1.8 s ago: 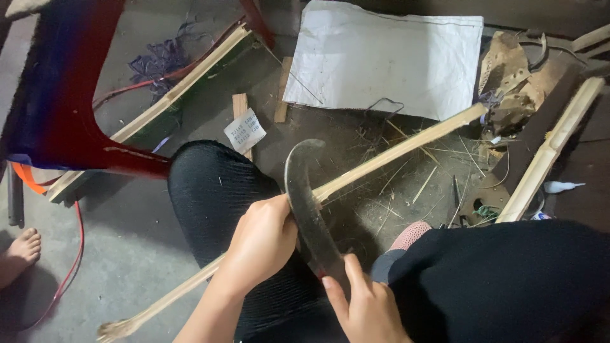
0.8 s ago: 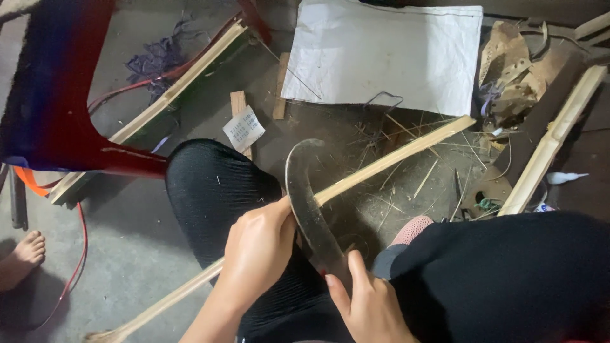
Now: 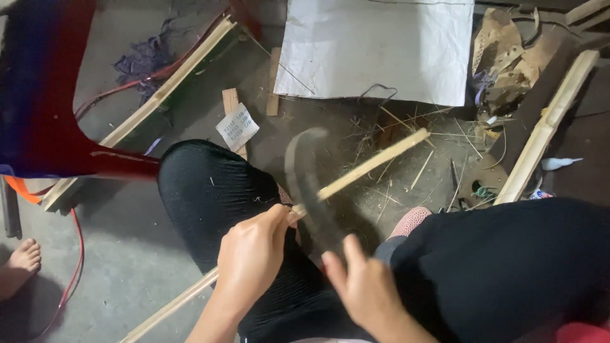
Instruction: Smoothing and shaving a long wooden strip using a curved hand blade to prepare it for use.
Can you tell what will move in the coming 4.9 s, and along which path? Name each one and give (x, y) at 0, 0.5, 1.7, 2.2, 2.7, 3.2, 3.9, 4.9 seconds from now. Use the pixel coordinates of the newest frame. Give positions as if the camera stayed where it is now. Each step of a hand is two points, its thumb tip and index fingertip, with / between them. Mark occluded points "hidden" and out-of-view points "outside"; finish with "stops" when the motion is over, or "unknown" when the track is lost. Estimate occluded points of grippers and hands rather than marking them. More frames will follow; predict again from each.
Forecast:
long thin bamboo strip: (295, 213) (299, 210) (280, 210) (285, 211) (270, 224) (257, 209) (299, 176) (281, 215)
curved blade with long wooden handle: (319, 221) (331, 206) (338, 206) (351, 200) (375, 181) (426, 184) (306, 234) (349, 206)
left hand: (284, 223)/(284, 227) (286, 220)/(287, 224) (263, 225)/(268, 225) (266, 229)/(271, 229) (253, 242)/(258, 242) (246, 220)/(252, 227) (269, 202)/(275, 201) (268, 225)/(270, 239)
right hand: (330, 260)/(344, 247) (349, 244)/(354, 251) (354, 250)/(362, 237) (358, 240)/(367, 240) (382, 218)/(386, 221) (436, 199)/(420, 223) (328, 282)/(334, 268) (360, 247)/(369, 254)

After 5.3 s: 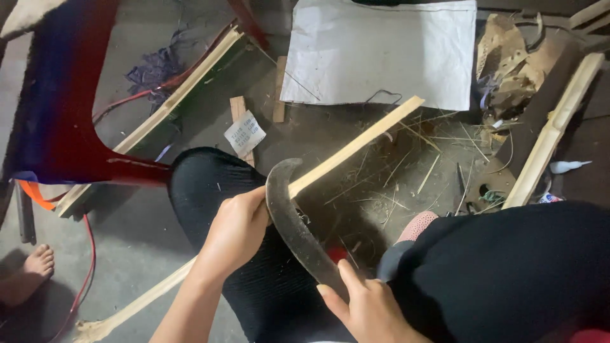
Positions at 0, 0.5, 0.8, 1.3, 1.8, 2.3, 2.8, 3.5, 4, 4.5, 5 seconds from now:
long thin bamboo strip: (295, 187) (294, 216) (279, 198) (309, 186) (306, 194) (286, 225) (264, 207) (285, 207) (281, 203) (282, 210) (265, 221)
curved blade with long wooden handle: (301, 243) (330, 219) (354, 209) (312, 237) (310, 241) (373, 195) (359, 203) (317, 228) (319, 227) (380, 188) (401, 178)
left hand: (268, 211)/(278, 203) (279, 228)/(282, 241) (266, 208)/(273, 219) (276, 210)/(277, 221) (277, 224)/(281, 232) (272, 237)/(276, 251) (254, 215)/(259, 228) (272, 218)/(274, 230) (268, 214)/(272, 226) (267, 218)/(273, 231) (250, 234)/(255, 246)
right hand: (327, 290)/(337, 274) (346, 260)/(357, 264) (366, 253)/(370, 247) (336, 286)/(347, 268) (337, 290)/(347, 272) (377, 232)/(382, 234) (374, 251)/(372, 244) (336, 274)/(340, 256) (337, 272)/(355, 250) (381, 224)/(384, 228) (403, 202)/(401, 212)

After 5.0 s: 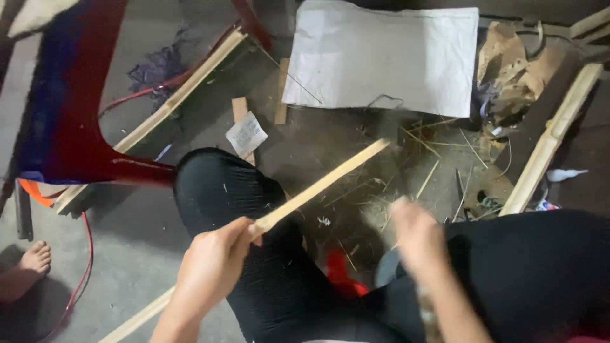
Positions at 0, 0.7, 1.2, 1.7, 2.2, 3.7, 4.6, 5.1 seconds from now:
long thin bamboo strip: (264, 224) (218, 215) (222, 214) (227, 205) (259, 169) (233, 142) (371, 20) outside
curved blade with long wooden handle: (398, 183) (346, 214) (363, 263) stops
left hand: (249, 237)/(254, 248) (300, 176)/(305, 162) (295, 175)/(302, 163) (308, 194)/(312, 159) (223, 215)/(199, 170) (192, 173)/(191, 173) (309, 82)/(321, 96) (362, 39)/(381, 57)
right hand: (399, 207)/(397, 216) (352, 230)/(360, 235) (443, 173)/(452, 165) (450, 166)/(458, 157) (499, 153)/(512, 149) (455, 189)/(456, 193) outside outside

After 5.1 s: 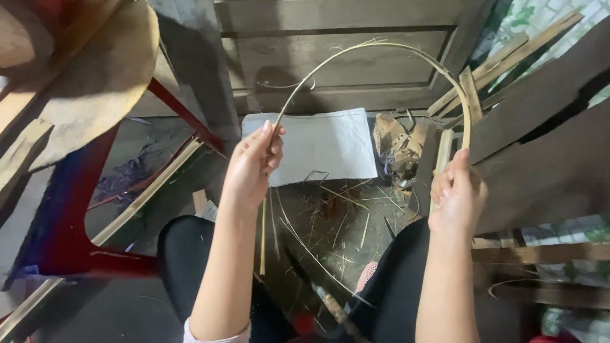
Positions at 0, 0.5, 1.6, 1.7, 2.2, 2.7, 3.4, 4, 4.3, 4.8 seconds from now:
long thin bamboo strip: (305, 79) (288, 71) (270, 77) (269, 77) (280, 85) (287, 89) (291, 94) (294, 95) (292, 95) (277, 91)
left hand: (268, 123)/(283, 132) (261, 129)/(276, 134) (258, 152)/(272, 153) (257, 154)/(272, 155) (265, 162)/(280, 164) (275, 169)/(288, 171) (284, 176)/(295, 177) (287, 175)/(298, 177) (284, 175)/(297, 178) (269, 167)/(282, 168)
right hand: (471, 150)/(450, 185) (427, 136)/(407, 168) (385, 128)/(370, 157) (382, 128)/(368, 157) (391, 126)/(379, 156) (399, 120)/(385, 150) (400, 124)/(384, 154) (403, 126)/(387, 155) (400, 126)/(385, 154) (386, 125)/(375, 158)

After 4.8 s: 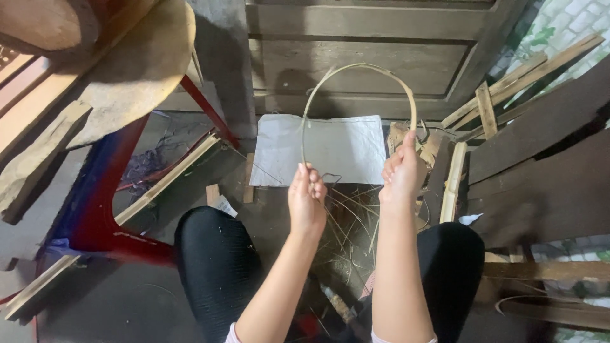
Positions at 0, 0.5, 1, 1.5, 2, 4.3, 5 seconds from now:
long thin bamboo strip: (314, 92) (260, 94) (254, 104) (263, 113) (250, 121) (390, 92) (257, 191)
left hand: (298, 164)/(310, 167) (255, 157)/(265, 159) (249, 157)/(259, 159) (264, 166)/(273, 167) (243, 171)/(255, 173) (367, 115)/(363, 119) (241, 211)/(250, 229)
right hand: (417, 132)/(403, 162) (389, 129)/(364, 142) (373, 134)/(357, 147) (343, 161)/(334, 165) (364, 153)/(342, 138) (497, 159)/(469, 87) (276, 188)/(297, 191)

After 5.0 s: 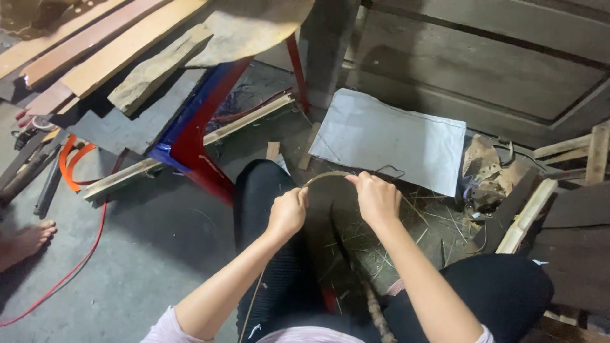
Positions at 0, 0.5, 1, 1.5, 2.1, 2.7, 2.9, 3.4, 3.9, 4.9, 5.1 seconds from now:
long thin bamboo strip: (326, 174) (347, 195) (267, 249) (256, 259) (253, 259) (256, 250) (256, 248) (257, 245) (255, 240) (242, 249) (245, 248)
left hand: (305, 189)/(306, 208) (334, 194)/(327, 194) (339, 208)/(326, 220) (329, 226)/(324, 233) (326, 236)/(309, 229) (320, 243)/(306, 248) (321, 249)/(308, 254) (324, 256)/(310, 258) (321, 253)/(308, 254) (321, 254)/(302, 258) (326, 261)/(306, 264)
right hand: (346, 179)/(364, 189) (359, 198)/(376, 191) (395, 173)/(362, 172) (370, 174)/(351, 200) (388, 174)/(368, 186) (378, 163)/(369, 188) (375, 169)/(367, 192) (363, 172)/(361, 199) (360, 171)/(359, 195) (374, 155)/(376, 176) (369, 157)/(371, 178)

